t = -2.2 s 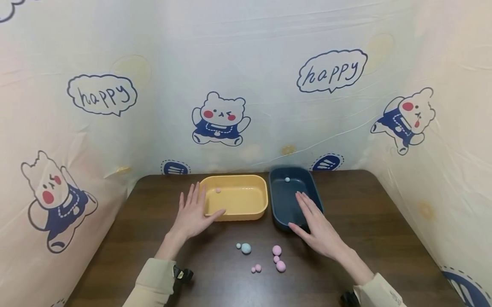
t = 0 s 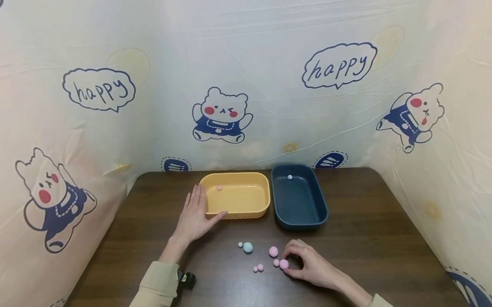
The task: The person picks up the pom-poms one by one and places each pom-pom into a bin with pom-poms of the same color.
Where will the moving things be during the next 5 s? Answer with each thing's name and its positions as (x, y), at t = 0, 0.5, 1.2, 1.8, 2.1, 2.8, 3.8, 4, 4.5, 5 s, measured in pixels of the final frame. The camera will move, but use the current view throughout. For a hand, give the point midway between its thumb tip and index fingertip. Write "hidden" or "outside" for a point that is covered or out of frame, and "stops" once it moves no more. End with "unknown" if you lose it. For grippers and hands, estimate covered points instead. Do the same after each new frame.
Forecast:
large pink pom-pom: (284, 264) (282, 247) (282, 214) (277, 208) (274, 205) (262, 200) (246, 196) (243, 195) stops
right hand: (275, 267) (272, 249) (272, 216) (268, 209) (265, 206) (253, 202) (237, 197) (235, 196) stops

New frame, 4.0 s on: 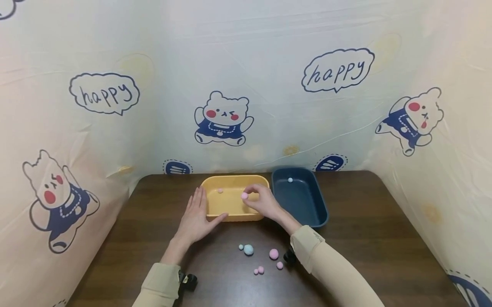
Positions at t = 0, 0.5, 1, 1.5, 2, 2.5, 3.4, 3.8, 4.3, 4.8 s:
large pink pom-pom: (244, 196) (241, 195) (242, 194) (242, 197) (243, 190) (237, 187) stops
right hand: (236, 198) (232, 196) (232, 197) (232, 200) (232, 192) (235, 188) (251, 203) (258, 214) (271, 224) (280, 236)

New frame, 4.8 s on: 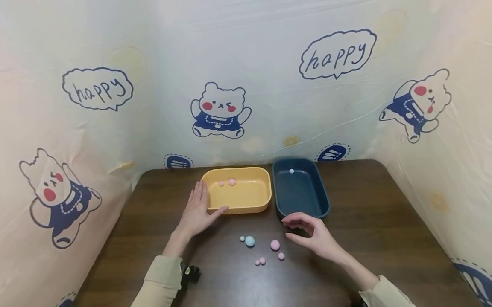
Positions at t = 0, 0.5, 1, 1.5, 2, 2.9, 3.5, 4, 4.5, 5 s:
medium pink pom-pom: (281, 256) (281, 256) (281, 256) (281, 256) (281, 256) (281, 256) (281, 256) (282, 253) (285, 245) (285, 240)
right hand: (279, 229) (284, 239) (279, 246) (276, 251) (273, 255) (273, 257) (273, 258) (273, 254) (276, 247) (276, 243)

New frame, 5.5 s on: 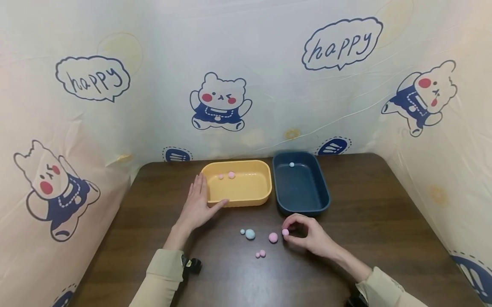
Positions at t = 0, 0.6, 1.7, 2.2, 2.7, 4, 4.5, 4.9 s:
medium pink pom-pom: (285, 232) (285, 222) (278, 205) (275, 198) (270, 190) (255, 180) (249, 178) (243, 175)
right hand: (277, 234) (276, 224) (269, 206) (266, 198) (262, 191) (247, 181) (240, 180) (234, 176)

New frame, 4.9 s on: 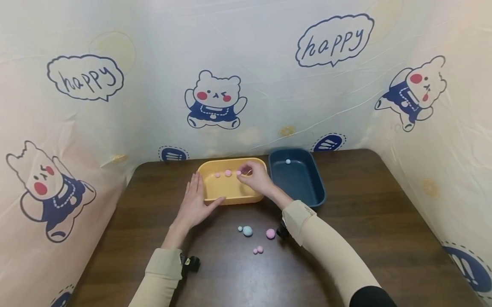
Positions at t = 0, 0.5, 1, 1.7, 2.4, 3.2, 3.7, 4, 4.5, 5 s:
medium pink pom-pom: (239, 173) (237, 173) (243, 188) hidden hidden hidden hidden hidden hidden hidden
right hand: (230, 174) (229, 174) (233, 174) (238, 182) (242, 194) (247, 210) (255, 219) (261, 222) (265, 226) (263, 229)

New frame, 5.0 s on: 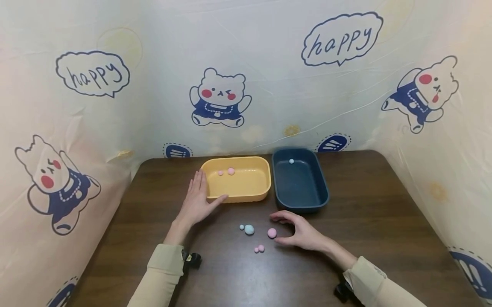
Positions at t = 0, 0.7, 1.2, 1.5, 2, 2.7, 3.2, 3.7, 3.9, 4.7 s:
large pink pom-pom: (272, 233) (272, 233) (272, 233) (272, 232) (273, 231) (275, 227) (273, 223) (275, 213) (276, 208) (273, 195)
right hand: (265, 229) (264, 231) (263, 233) (263, 234) (263, 233) (265, 229) (263, 225) (264, 216) (266, 210) (264, 197)

